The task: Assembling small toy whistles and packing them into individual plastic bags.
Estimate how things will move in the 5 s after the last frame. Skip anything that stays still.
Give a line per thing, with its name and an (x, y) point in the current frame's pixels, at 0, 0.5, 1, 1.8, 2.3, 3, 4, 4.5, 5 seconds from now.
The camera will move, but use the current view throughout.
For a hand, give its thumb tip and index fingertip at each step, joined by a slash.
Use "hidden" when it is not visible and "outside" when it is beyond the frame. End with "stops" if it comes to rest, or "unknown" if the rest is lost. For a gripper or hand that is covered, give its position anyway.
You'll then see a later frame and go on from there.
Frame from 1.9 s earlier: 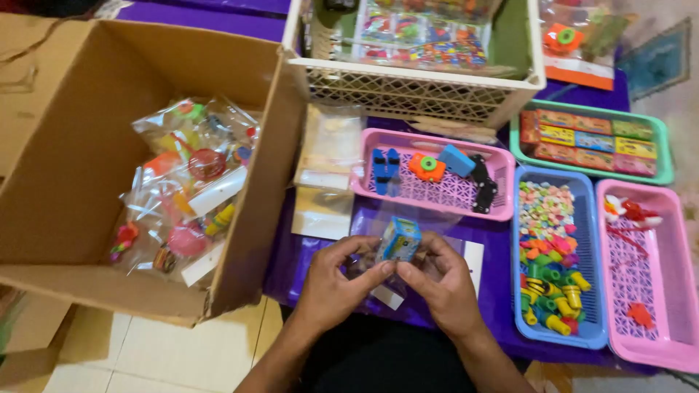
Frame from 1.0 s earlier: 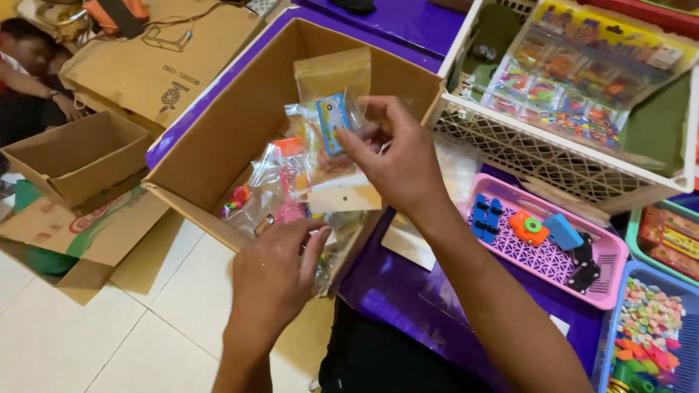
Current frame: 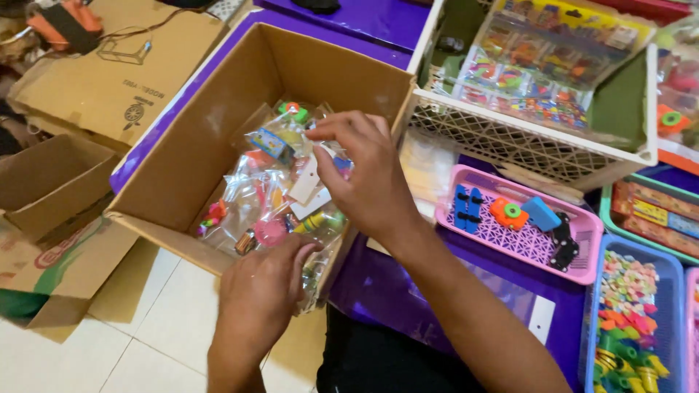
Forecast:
clear plastic bag with white header: (497, 298) (484, 287) (491, 289) (499, 318) (492, 314) (495, 291) (435, 307) (427, 309) (425, 264)
stack of clear plastic bags: (382, 242) (382, 242) (382, 242) (382, 242) (382, 242) (382, 242) (382, 242) (395, 234) (395, 231)
left hand: (312, 252)/(312, 248) (375, 311)/(388, 296) (450, 308)/(442, 283) (471, 298)/(472, 279) (440, 262)/(435, 256) (445, 288)/(444, 270) (419, 314)/(426, 293) (418, 330)/(419, 295) (423, 287)/(419, 259)
right hand: (316, 148)/(307, 138) (482, 291)/(479, 274) (490, 299)/(512, 265) (510, 326)/(512, 319) (519, 328)/(515, 318) (536, 281)/(537, 278) (439, 252)/(443, 233) (420, 247)/(427, 252) (428, 241)/(431, 246)

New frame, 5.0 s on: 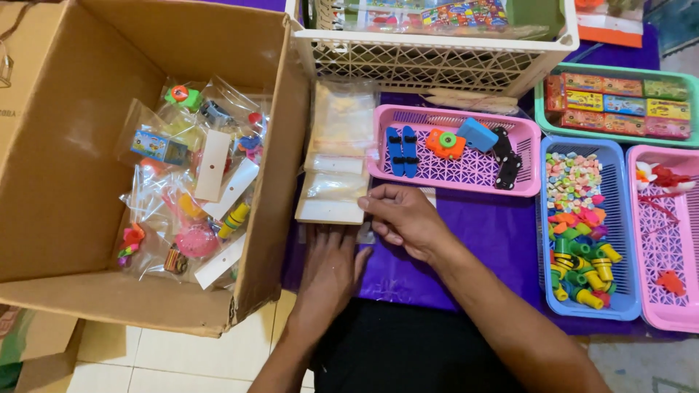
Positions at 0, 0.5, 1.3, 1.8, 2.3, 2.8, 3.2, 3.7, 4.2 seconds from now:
clear plastic bag with white header: (366, 226) (373, 214) (387, 210) (390, 210) (391, 212) (421, 205) stops
left hand: (371, 250)/(361, 221) (371, 305)/(365, 266) (367, 235)/(349, 192) (368, 233)/(352, 198) (366, 230)/(360, 197) (362, 233)/(357, 202) stops
right hand: (360, 202)/(366, 206) (365, 212)/(370, 210) (413, 230)/(409, 210) (410, 234)/(409, 210) (414, 235)/(415, 212) (384, 201)/(379, 195) (346, 178)/(347, 167) (345, 180)/(339, 176) (335, 177)/(333, 166)

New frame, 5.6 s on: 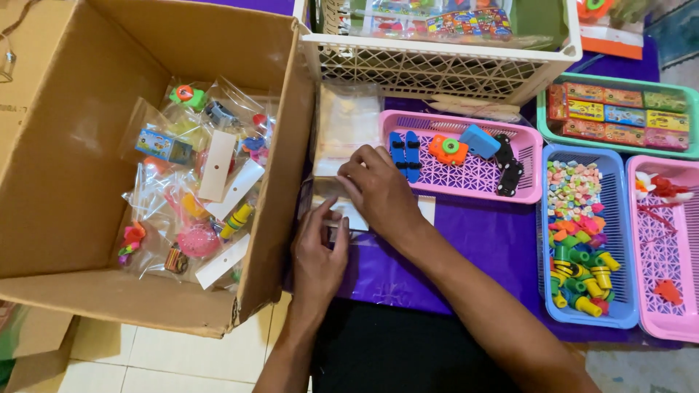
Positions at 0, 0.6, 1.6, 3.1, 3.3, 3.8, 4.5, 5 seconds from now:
clear plastic bag with white header: hidden hidden (330, 185) (391, 240) (383, 260) (441, 266) (443, 237) (399, 240)
clear plastic bag with white header: hidden hidden hidden (407, 244) (402, 264) (469, 278) (483, 262) (483, 262)
left hand: (346, 220)/(338, 196) (344, 215)/(324, 181) (344, 210)/(317, 172) (379, 239)/(368, 233) (362, 232)/(356, 231) (417, 261)/(417, 234) (419, 251)/(409, 213) (400, 243)/(384, 209)
right hand: (338, 177)/(342, 175) (332, 175)/(336, 175) (336, 174)/(338, 172) (401, 240)/(407, 222) (416, 223)/(419, 217) (482, 244)/(478, 235) (479, 219)/(482, 210) (403, 286)/(413, 252)

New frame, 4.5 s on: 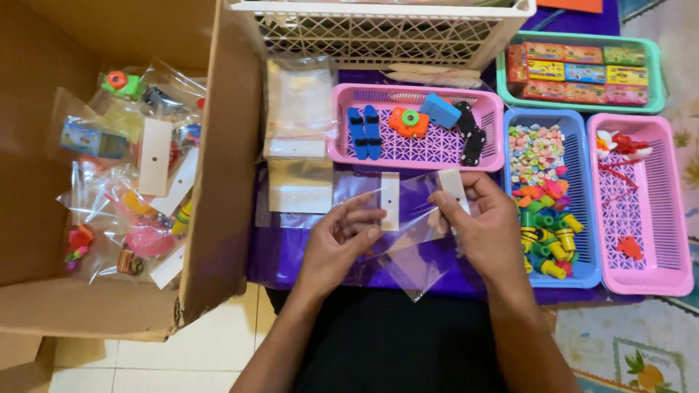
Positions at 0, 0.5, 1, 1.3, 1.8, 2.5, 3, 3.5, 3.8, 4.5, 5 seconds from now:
clear plastic bag with white header: (402, 216) (356, 222) (372, 220) (378, 217) (377, 217) (365, 192) (373, 194) (390, 201) stops
clear plastic bag with white header: (428, 257) (428, 257) (428, 257) (428, 257) (428, 257) (428, 257) (428, 257) (451, 248) (465, 279) (425, 270) (430, 261)
left hand: (379, 232)/(369, 194) (361, 225)/(344, 191) (319, 217)/(314, 198) (318, 215)/(322, 205) (313, 205)/(315, 201) (310, 197)/(312, 194) (312, 207)/(322, 203) (380, 263)/(404, 236) (424, 289)/(425, 264) (384, 250)/(380, 236) (386, 253)/(384, 241)
right hand: (439, 194)/(441, 184) (367, 269)/(374, 233) (401, 207)/(395, 205) (388, 221)/(383, 217) (385, 227)/(383, 227) (336, 231)/(335, 212) (360, 235)/(351, 223) (417, 299)/(407, 268) (442, 265)/(437, 260) (437, 234)/(435, 235) (434, 241)/(436, 231)

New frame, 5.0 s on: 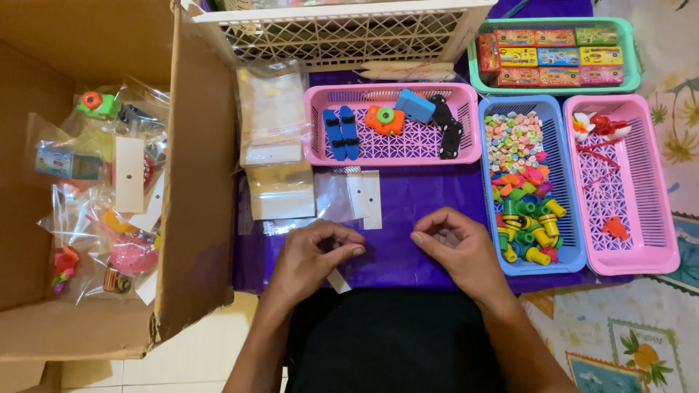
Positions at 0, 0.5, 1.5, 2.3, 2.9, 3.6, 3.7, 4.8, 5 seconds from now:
clear plastic bag with white header: (382, 257) (385, 249) (363, 216) (342, 227) (336, 228) (355, 230) (352, 231) (375, 247) (375, 247)
blue toy skateboard: (349, 132) (349, 132) (349, 132) (349, 132) (349, 132) (349, 132) (349, 132) (386, 180) (390, 215)
left hand: (366, 251)/(363, 239) (367, 255)/(361, 245) (365, 262)/(293, 188) (357, 211)/(352, 192) (336, 219)/(343, 186) (326, 246)/(313, 207) (325, 244)/(312, 210) (366, 222)/(341, 172) (382, 225)/(381, 209)
right hand: (413, 235)/(415, 225) (408, 238)/(411, 231) (414, 255)/(394, 242) (361, 273)/(345, 254) (389, 263)/(362, 246) (421, 229)/(398, 221) (410, 203)/(390, 191) (384, 182)/(389, 158) (392, 218)/(395, 203)

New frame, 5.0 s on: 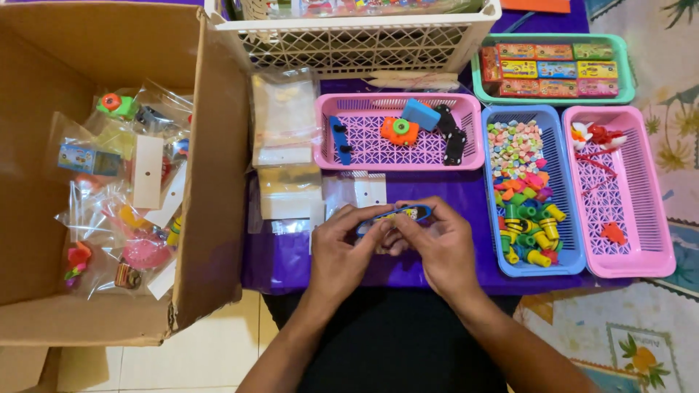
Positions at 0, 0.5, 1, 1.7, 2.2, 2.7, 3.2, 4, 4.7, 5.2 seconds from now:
blue toy skateboard: (395, 216) (394, 226) (395, 226) (408, 219) (405, 223) (398, 223) (413, 212) (410, 237) (410, 237) (410, 248)
left hand: (390, 223)/(389, 208) (373, 217)/(385, 207) (366, 213)/(385, 200) (385, 219)/(396, 209) (393, 221)/(394, 210) (401, 226)/(386, 214) (350, 204)/(371, 201) (383, 231)/(385, 232) (387, 233)/(382, 233) (384, 246)/(373, 250)
right hand: (398, 218)/(401, 204) (419, 221)/(401, 210) (417, 222)/(399, 207) (395, 225)/(399, 207) (403, 216)/(400, 209) (422, 214)/(407, 204) (430, 216)/(429, 204) (424, 243)/(431, 227) (426, 246)/(439, 240) (428, 258)/(444, 254)

